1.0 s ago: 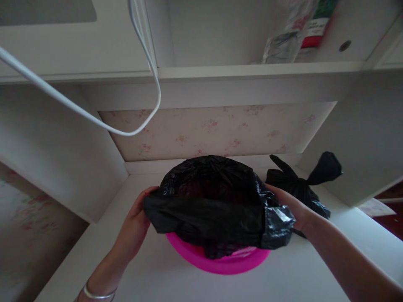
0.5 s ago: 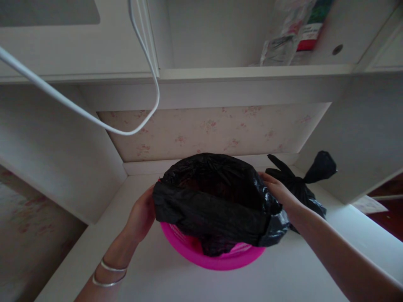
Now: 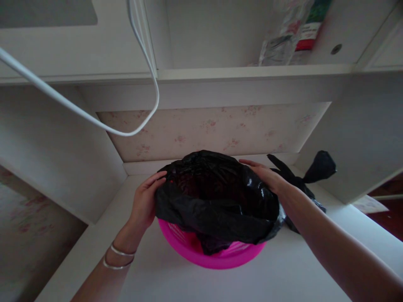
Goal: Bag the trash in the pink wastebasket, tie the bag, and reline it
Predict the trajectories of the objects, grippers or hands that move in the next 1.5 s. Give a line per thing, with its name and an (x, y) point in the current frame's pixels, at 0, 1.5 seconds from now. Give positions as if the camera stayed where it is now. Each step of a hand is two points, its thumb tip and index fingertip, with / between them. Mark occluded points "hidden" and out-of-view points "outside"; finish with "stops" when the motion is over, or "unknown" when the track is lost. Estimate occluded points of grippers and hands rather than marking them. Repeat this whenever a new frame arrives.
left hand: (169, 178)/(167, 171) (158, 169)/(155, 162)

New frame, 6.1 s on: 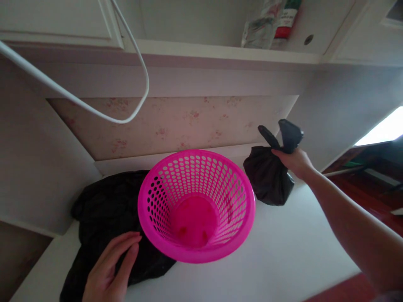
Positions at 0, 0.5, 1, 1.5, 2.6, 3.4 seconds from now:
black bag filled with trash: hidden hidden hidden (196, 197) (195, 210) (198, 207)
left hand: (135, 249)/(139, 239) (157, 245)/(160, 236) (159, 249)/(164, 242) (142, 256)/(149, 248) (179, 204)/(177, 215) (186, 199)/(181, 211)

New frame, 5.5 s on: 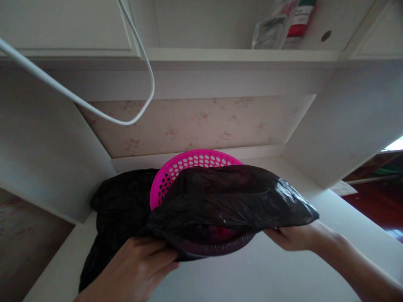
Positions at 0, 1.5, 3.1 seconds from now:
black bag filled with trash: (220, 210) (210, 207) (210, 208)
left hand: (174, 257)/(175, 270) (162, 185)/(162, 180) (150, 181)/(150, 176)
right hand: (264, 222)/(265, 229) (232, 165)/(230, 166) (252, 156)/(249, 157)

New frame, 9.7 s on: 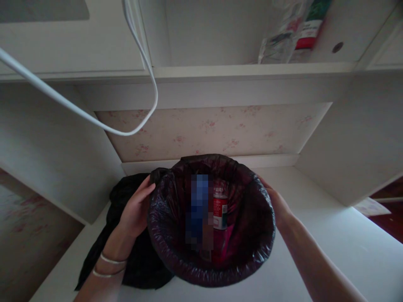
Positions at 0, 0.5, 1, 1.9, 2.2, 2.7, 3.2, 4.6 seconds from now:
left hand: (158, 184)/(159, 173) (163, 173)/(166, 173) (165, 164)/(163, 157) (173, 156)/(168, 148) (142, 174)/(145, 166) (154, 219)/(159, 209) (135, 229)/(131, 240) unknown
right hand: (251, 188)/(248, 172) (242, 187)/(239, 179) (241, 158)/(243, 154) (234, 150)/(235, 147) (262, 173)/(252, 167) (262, 214)/(252, 209) (304, 229)/(291, 231) unknown

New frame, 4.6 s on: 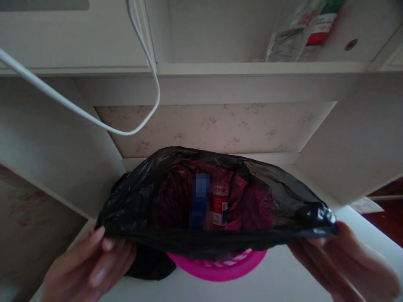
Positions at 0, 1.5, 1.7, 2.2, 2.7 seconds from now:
black bag filled with trash: hidden (216, 184) (218, 185) (213, 192) (210, 204)

